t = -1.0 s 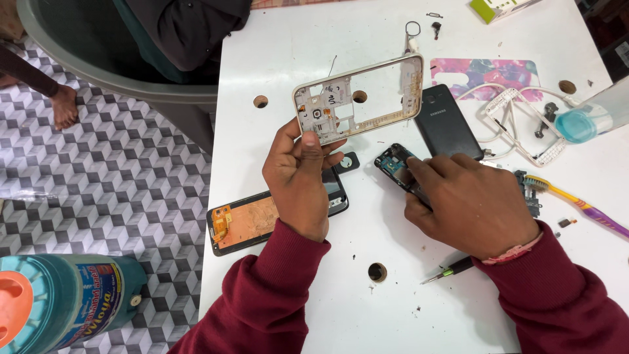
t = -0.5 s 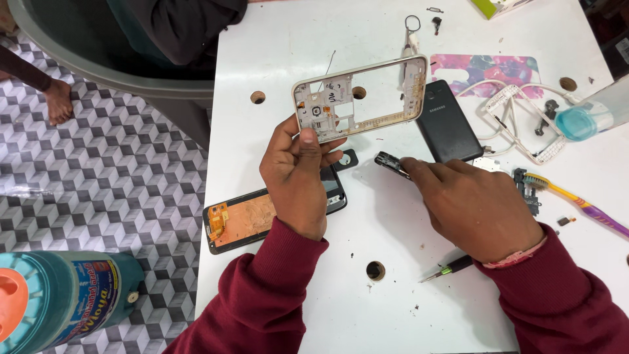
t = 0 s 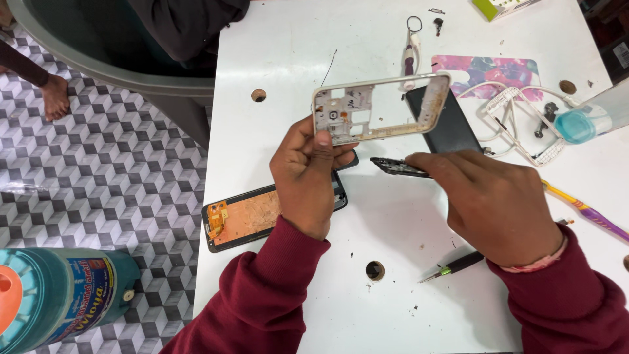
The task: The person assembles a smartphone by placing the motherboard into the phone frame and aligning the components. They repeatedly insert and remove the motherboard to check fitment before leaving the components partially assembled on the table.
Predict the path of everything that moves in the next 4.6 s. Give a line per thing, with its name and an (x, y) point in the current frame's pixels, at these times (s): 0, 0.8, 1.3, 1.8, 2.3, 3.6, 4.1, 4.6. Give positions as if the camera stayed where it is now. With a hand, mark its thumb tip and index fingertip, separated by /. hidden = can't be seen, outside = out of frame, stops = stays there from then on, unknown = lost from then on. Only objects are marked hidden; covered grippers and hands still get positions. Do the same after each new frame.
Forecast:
white phone frame: (378, 109) (407, 141) (425, 143) (430, 145) (430, 147) (440, 151) (439, 150) (445, 152)
black motherboard chassis: (418, 169) (445, 153) (425, 158) (428, 162) (426, 167) (434, 162) (435, 160) (440, 160)
left hand: (326, 130)/(332, 118) (362, 145)/(366, 126) (375, 155)/(386, 131) (377, 157)/(387, 132) (375, 156)/(388, 141) (388, 169)/(397, 148) (387, 168)/(398, 149) (393, 174)/(405, 150)
right hand: (456, 179)/(419, 158) (446, 170)/(447, 139) (442, 176)/(436, 145) (443, 176)/(435, 151) (447, 176)/(430, 156) (458, 170)/(443, 137) (455, 158)/(448, 140) (477, 154)/(447, 139)

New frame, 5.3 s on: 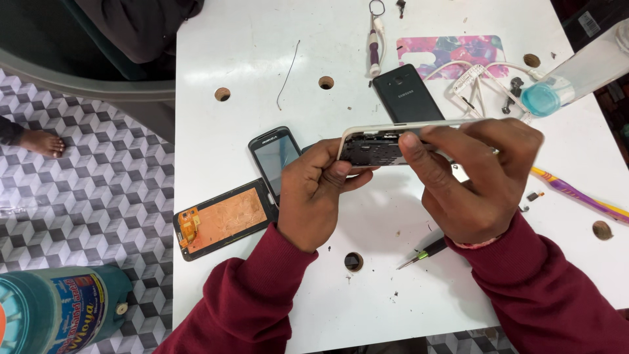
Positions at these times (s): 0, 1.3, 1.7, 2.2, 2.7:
white phone frame: (405, 141) (365, 146) (388, 139) (368, 121) (374, 132)
black motherboard chassis: (398, 149) (366, 152) (388, 144) (369, 123) (375, 135)
left hand: (347, 157)/(363, 146) (318, 138)/(324, 131) (358, 159)/(343, 125) (336, 140)/(322, 108) (348, 151)/(333, 122)
right hand: (424, 143)/(399, 133) (426, 138)/(410, 111) (447, 126)/(430, 113) (441, 120)/(421, 103) (430, 122)/(425, 108)

